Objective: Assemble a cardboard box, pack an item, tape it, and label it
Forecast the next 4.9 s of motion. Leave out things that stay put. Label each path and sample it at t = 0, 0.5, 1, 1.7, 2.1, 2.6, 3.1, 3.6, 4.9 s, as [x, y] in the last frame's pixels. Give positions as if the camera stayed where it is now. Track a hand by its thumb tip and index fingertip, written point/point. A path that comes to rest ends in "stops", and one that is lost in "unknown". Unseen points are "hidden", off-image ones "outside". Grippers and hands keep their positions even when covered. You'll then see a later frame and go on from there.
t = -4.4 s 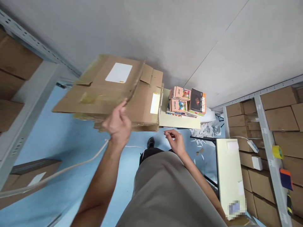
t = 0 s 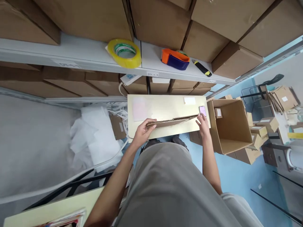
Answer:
small brown cardboard box with white label: [171, 122] [182, 112] [184, 111] [188, 111] [187, 110] [187, 111] [184, 111] [182, 112] [180, 113]
left hand: [156, 124]/[155, 122] [162, 115]/[159, 112] [160, 117]/[158, 117] [174, 118]/[171, 115] [175, 116]/[173, 114] [174, 112]/[170, 112] [170, 111]/[167, 109] [166, 111]/[166, 113] unknown
right hand: [198, 114]/[199, 112] [197, 114]/[200, 109] [196, 114]/[195, 107] [191, 112]/[190, 111] [192, 124]/[192, 112] [192, 113]/[193, 109] [193, 108]/[188, 109] [191, 109]/[185, 112] [190, 113]/[187, 114]

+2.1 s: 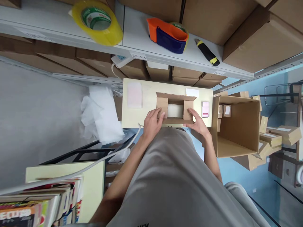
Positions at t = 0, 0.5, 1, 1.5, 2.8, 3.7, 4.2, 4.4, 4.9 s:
small brown cardboard box with white label: [175, 109] [175, 109] [175, 108] [172, 108] [173, 108] [167, 111] stops
orange and blue tape dispenser: [168, 36] [168, 36] [168, 36] [168, 36] [168, 36] [168, 36] [164, 31] [164, 33] [166, 97]
left hand: [164, 113]/[163, 109] [165, 106]/[162, 105] [161, 104]/[162, 101] [157, 104]/[160, 104] unknown
right hand: [183, 124]/[187, 110] [187, 111]/[190, 106] [190, 104]/[186, 104] [187, 106]/[182, 107] [187, 109]/[185, 109] [177, 85]/[182, 73] [169, 48]/[171, 37] [167, 49]/[170, 45] [161, 107]/[163, 102]

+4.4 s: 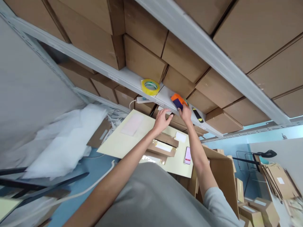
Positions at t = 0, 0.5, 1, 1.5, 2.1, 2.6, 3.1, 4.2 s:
orange and blue tape dispenser: [178, 102] [170, 133] [164, 144] [163, 154] [162, 156] [161, 155] [162, 152] [166, 143]
left hand: [172, 115]/[171, 111] [162, 141]/[162, 139] [158, 138]/[160, 135] [164, 146]/[161, 146] [159, 149]/[155, 149] [157, 148]/[153, 148] [158, 145]/[153, 147] [149, 139]/[147, 140]
right hand: [177, 108]/[179, 106] [163, 139]/[162, 137] [161, 151]/[162, 148] [161, 163]/[163, 160] [161, 161]/[162, 163] [161, 158]/[163, 161] [161, 156]/[164, 160] [164, 145]/[170, 148]

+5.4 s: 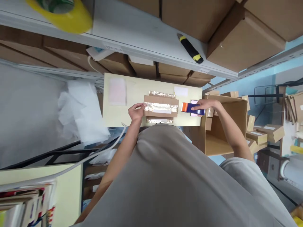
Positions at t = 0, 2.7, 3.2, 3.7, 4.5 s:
small brown cardboard box with white label: [161, 107] [153, 112] [153, 107] [153, 106] [150, 103]
orange and blue tape dispenser: [193, 108] [179, 115] stops
left hand: [145, 104]/[143, 104] [140, 108]/[142, 104] [138, 119]/[140, 115] [134, 98]/[136, 96] [148, 113]/[133, 98]
right hand: [189, 111]/[196, 115] [169, 109]/[170, 109] [172, 115]/[172, 115] [178, 103]/[174, 105] [161, 111]/[174, 105]

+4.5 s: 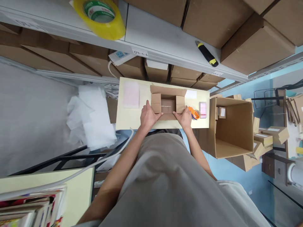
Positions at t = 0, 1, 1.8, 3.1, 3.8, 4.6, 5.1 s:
pink item in white foam wrap: [132, 95] [132, 95] [130, 85] [176, 90] [171, 103] [171, 106] [171, 106]
left hand: [162, 114]/[148, 100] [139, 104]/[137, 101] [132, 90]/[125, 88] [168, 115]/[169, 109] [164, 119]/[164, 113] [157, 111]/[152, 103] [163, 112]/[158, 102]
right hand: [174, 112]/[185, 106] [194, 110]/[194, 113] [185, 104]/[183, 104] [180, 95]/[180, 93] [182, 107]/[176, 102] [181, 117]/[187, 108] [183, 116]/[183, 109]

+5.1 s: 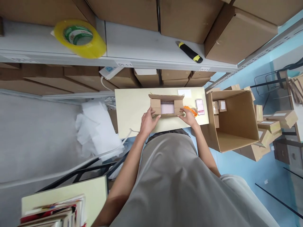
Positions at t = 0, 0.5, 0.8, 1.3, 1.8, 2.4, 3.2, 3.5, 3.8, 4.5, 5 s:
orange and blue tape dispenser: [191, 111] [191, 111] [191, 111] [191, 111] [191, 111] [191, 111] [189, 109] [190, 107] [192, 99] [151, 111] [151, 129]
left hand: [159, 116]/[152, 106] [157, 110]/[150, 94] [156, 110]/[150, 95] [155, 111]/[154, 105] [152, 109]/[152, 108] [151, 108]/[149, 108] [152, 111]/[150, 106] [167, 110]/[168, 110] [178, 112]/[181, 112] [156, 107]/[153, 99] [159, 119]/[157, 116]
right hand: [179, 115]/[179, 109] [182, 106]/[182, 96] [182, 105]/[182, 104] [182, 107]/[180, 106] [181, 106]/[179, 107] [181, 105]/[180, 105] [188, 113]/[190, 111] [188, 113]/[189, 112] [187, 109]/[186, 109] [166, 118]/[164, 113] [170, 130]/[171, 127]

